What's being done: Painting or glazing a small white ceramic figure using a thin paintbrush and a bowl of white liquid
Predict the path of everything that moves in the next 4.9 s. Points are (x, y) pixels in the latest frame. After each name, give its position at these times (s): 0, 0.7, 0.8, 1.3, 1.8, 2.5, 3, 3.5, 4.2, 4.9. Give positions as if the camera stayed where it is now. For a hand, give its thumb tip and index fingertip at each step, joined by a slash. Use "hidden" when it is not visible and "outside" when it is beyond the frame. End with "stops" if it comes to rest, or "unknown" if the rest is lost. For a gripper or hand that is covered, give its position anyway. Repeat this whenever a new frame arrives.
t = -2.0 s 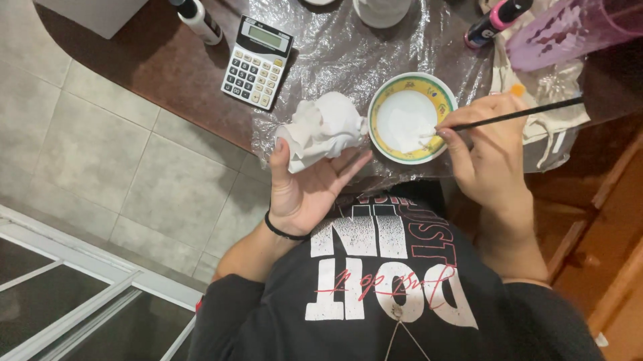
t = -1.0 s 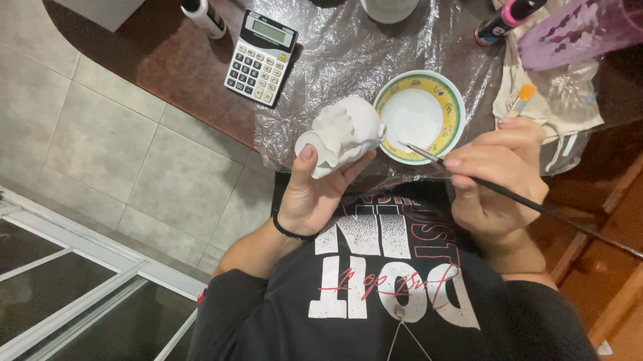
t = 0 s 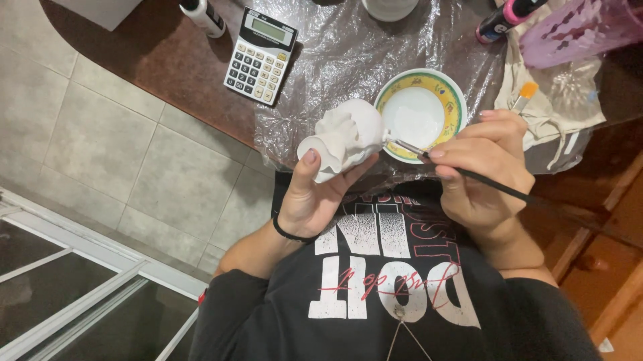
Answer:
small white ceramic figure: (343, 137) (343, 138) (344, 136) (343, 138) (347, 140) (352, 146) (353, 147) (354, 147) (356, 150) (358, 154)
thin black-handled paintbrush: (514, 194) (514, 195) (509, 215) (492, 240) (504, 202) (512, 108) (515, 120) (518, 119) (523, 113) (525, 103)
left hand: (314, 151)/(348, 121) (314, 151)/(351, 121) (311, 148)/(349, 120) (308, 146)/(347, 121) (309, 149)/(352, 123) (310, 147)/(357, 128) (313, 151)/(361, 125) (316, 151)/(362, 126) (315, 154)/(365, 125) (318, 161)/(368, 133)
right hand: (443, 167)/(433, 159) (434, 170)/(429, 159) (431, 176)/(424, 168) (427, 194)/(418, 183) (454, 187)/(442, 175) (470, 127)/(451, 130) (479, 128)/(460, 129) (479, 127)/(459, 126) (473, 134)/(453, 135) (478, 119)/(462, 122)

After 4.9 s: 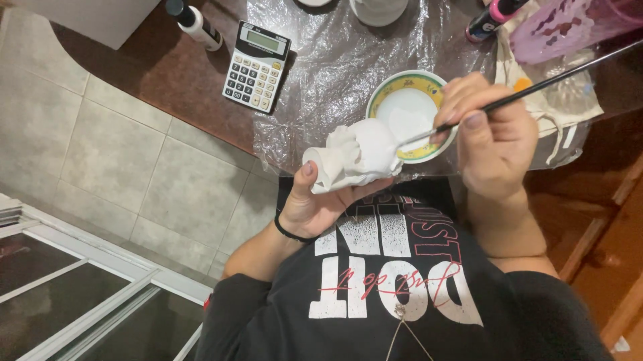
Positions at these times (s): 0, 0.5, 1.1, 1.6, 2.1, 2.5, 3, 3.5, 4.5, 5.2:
small white ceramic figure: (354, 155) (350, 155) (354, 157) (356, 163) stops
thin black-handled paintbrush: (510, 98) (516, 174) (493, 205) (494, 198) (496, 198) (495, 212) (491, 247) (492, 241) (511, 196) (517, 135)
left hand: (313, 163)/(364, 134) (315, 168)/(357, 129) (321, 170)/(358, 129) (321, 174)/(359, 137) (320, 176)/(361, 138) (321, 175)/(358, 139) (320, 173)/(359, 138) (321, 173)/(360, 138) (326, 180)/(364, 139) (321, 182)/(357, 132)
right hand: (466, 115)/(451, 119) (472, 163)/(455, 156) (446, 192)/(428, 189) (448, 190)/(426, 189) (450, 192)/(429, 195) (451, 202)/(429, 204) (446, 239)/(420, 217) (439, 216)/(414, 213) (455, 183)/(433, 187) (499, 128)/(483, 136)

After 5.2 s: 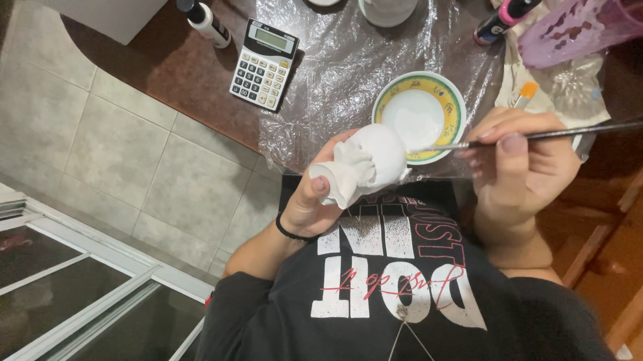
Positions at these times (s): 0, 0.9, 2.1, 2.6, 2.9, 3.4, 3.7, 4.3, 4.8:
small white ceramic figure: (362, 164) (360, 170) (357, 165) (345, 171) (345, 175) (345, 176) (349, 182) (350, 190) (351, 193)
thin black-handled paintbrush: (527, 137) (527, 100) (529, 126) (510, 156) (507, 159) (515, 158) (522, 148) (511, 147) (514, 146)
left hand: (325, 183)/(363, 132) (324, 193)/(360, 132) (317, 179)/(360, 133) (291, 174)/(384, 143) (291, 175)/(386, 144) (293, 179)/(388, 144) (295, 184)/(389, 144) (304, 190)/(391, 151) (301, 196)/(393, 151)
right hand: (509, 130)/(492, 137) (505, 92)/(482, 100) (509, 123)/(494, 129) (499, 159)/(477, 164) (483, 170)/(463, 171) (502, 163)/(480, 168) (511, 146)/(490, 155) (491, 151)/(466, 154) (502, 143)/(475, 155)

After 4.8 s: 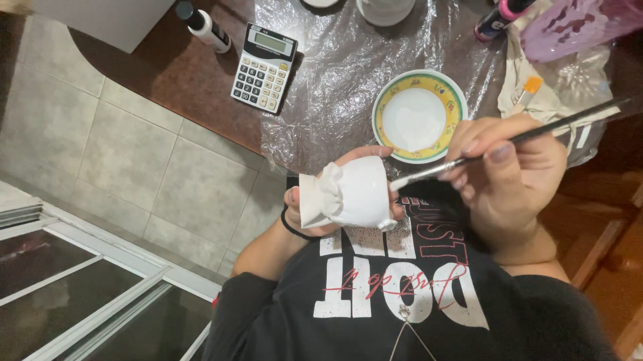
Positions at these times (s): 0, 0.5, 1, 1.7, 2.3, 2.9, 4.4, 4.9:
small white ceramic figure: (348, 194) (348, 204) (363, 216) (368, 201) (367, 166) (387, 208) (353, 157) (365, 162)
thin black-handled paintbrush: (507, 143) (543, 137) (534, 144) (515, 139) (437, 139) (430, 172) (504, 140) (526, 134)
left hand: (297, 197)/(389, 151) (302, 233)/(356, 136) (333, 265)/(339, 135) (366, 258)/(297, 169) (376, 213)/(301, 159) (377, 243)/(372, 197) (376, 181)/(333, 175) (355, 175)/(352, 180)
right hand: (494, 141)/(470, 153) (543, 142)/(531, 137) (505, 153)/(491, 155) (494, 142)/(481, 133) (399, 197)/(425, 125) (404, 227)/(419, 178) (445, 130)/(444, 134) (463, 133)/(459, 140)

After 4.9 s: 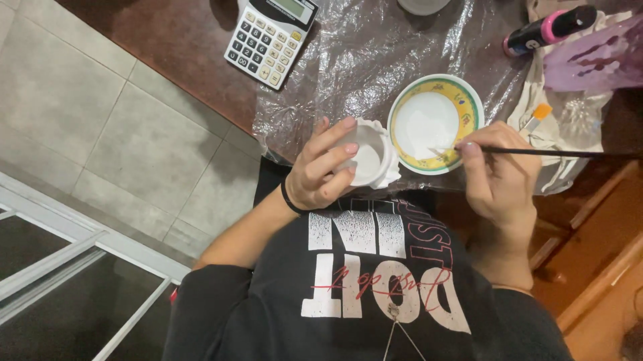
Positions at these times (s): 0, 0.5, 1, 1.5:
thin black-handled paintbrush: (532, 152) (519, 163) (517, 169) (521, 175)
right hand: (471, 140)/(463, 147) (425, 171)/(417, 170) (408, 171)/(413, 175) (414, 172)/(412, 174)

